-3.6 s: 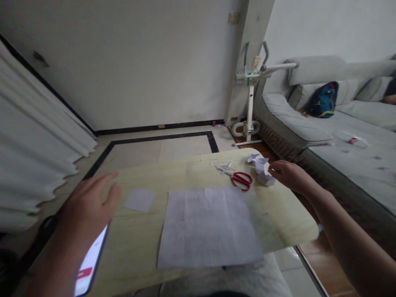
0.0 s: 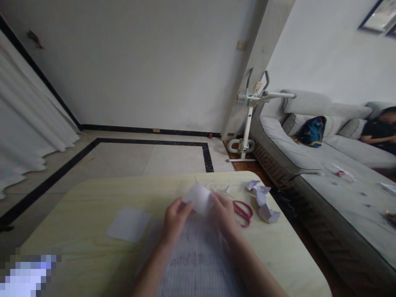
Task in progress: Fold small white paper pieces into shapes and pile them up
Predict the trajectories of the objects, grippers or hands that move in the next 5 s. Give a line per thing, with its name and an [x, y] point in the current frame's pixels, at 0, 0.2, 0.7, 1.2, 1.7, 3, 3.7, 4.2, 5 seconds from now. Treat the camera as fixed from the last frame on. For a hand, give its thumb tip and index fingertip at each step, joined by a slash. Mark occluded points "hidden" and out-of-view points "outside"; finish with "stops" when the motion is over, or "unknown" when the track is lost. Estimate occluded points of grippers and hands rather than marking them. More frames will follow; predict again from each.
small white paper square: [199, 199] [194, 212] [197, 211] [203, 217] [195, 212] [193, 208] [193, 207] [197, 214] [198, 217]
left hand: [192, 202]/[192, 201] [188, 202]/[189, 202] [190, 204]/[192, 205] [196, 203]/[194, 201] [191, 204]/[192, 204] [190, 204]/[193, 197] [195, 205]/[194, 201] [197, 206]/[197, 212] [196, 206]/[194, 212]
right hand: [212, 195]/[209, 202] [207, 204]/[207, 201] [208, 200]/[208, 202] [205, 207]/[204, 206] [206, 204]/[202, 199] [205, 209]/[198, 198] [205, 210]/[199, 196] [205, 205]/[202, 209] [202, 204]/[200, 210]

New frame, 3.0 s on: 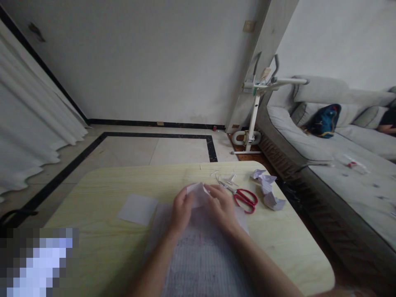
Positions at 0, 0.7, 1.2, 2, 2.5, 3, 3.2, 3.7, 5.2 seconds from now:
small white paper square: [198, 196] [198, 195] [202, 202] [203, 204] stops
left hand: [195, 192]/[198, 186] [200, 193]/[199, 189] [202, 194]/[202, 200] stops
right hand: [209, 196]/[203, 187] [209, 197]/[204, 185] [209, 193]/[207, 197] [207, 193]/[205, 198] [207, 192]/[206, 196] [207, 193]/[206, 197] [207, 193]/[207, 197] [206, 193]/[207, 198] [208, 193]/[209, 200]

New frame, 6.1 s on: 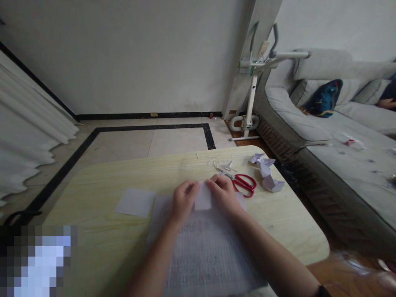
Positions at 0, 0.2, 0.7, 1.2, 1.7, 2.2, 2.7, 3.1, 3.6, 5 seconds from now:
small white paper square: [203, 196] [201, 196] [200, 195] [200, 193] [202, 183] [203, 184] [203, 184] [204, 186] [207, 189] [204, 194]
left hand: [200, 184]/[201, 187] [198, 183]/[200, 186] [198, 182]/[199, 186] [199, 183]/[199, 182] [198, 183]/[197, 175] [202, 185]/[200, 175] [201, 185]/[200, 175] [203, 186]/[201, 177] [205, 189]/[205, 180] [203, 186]/[204, 188]

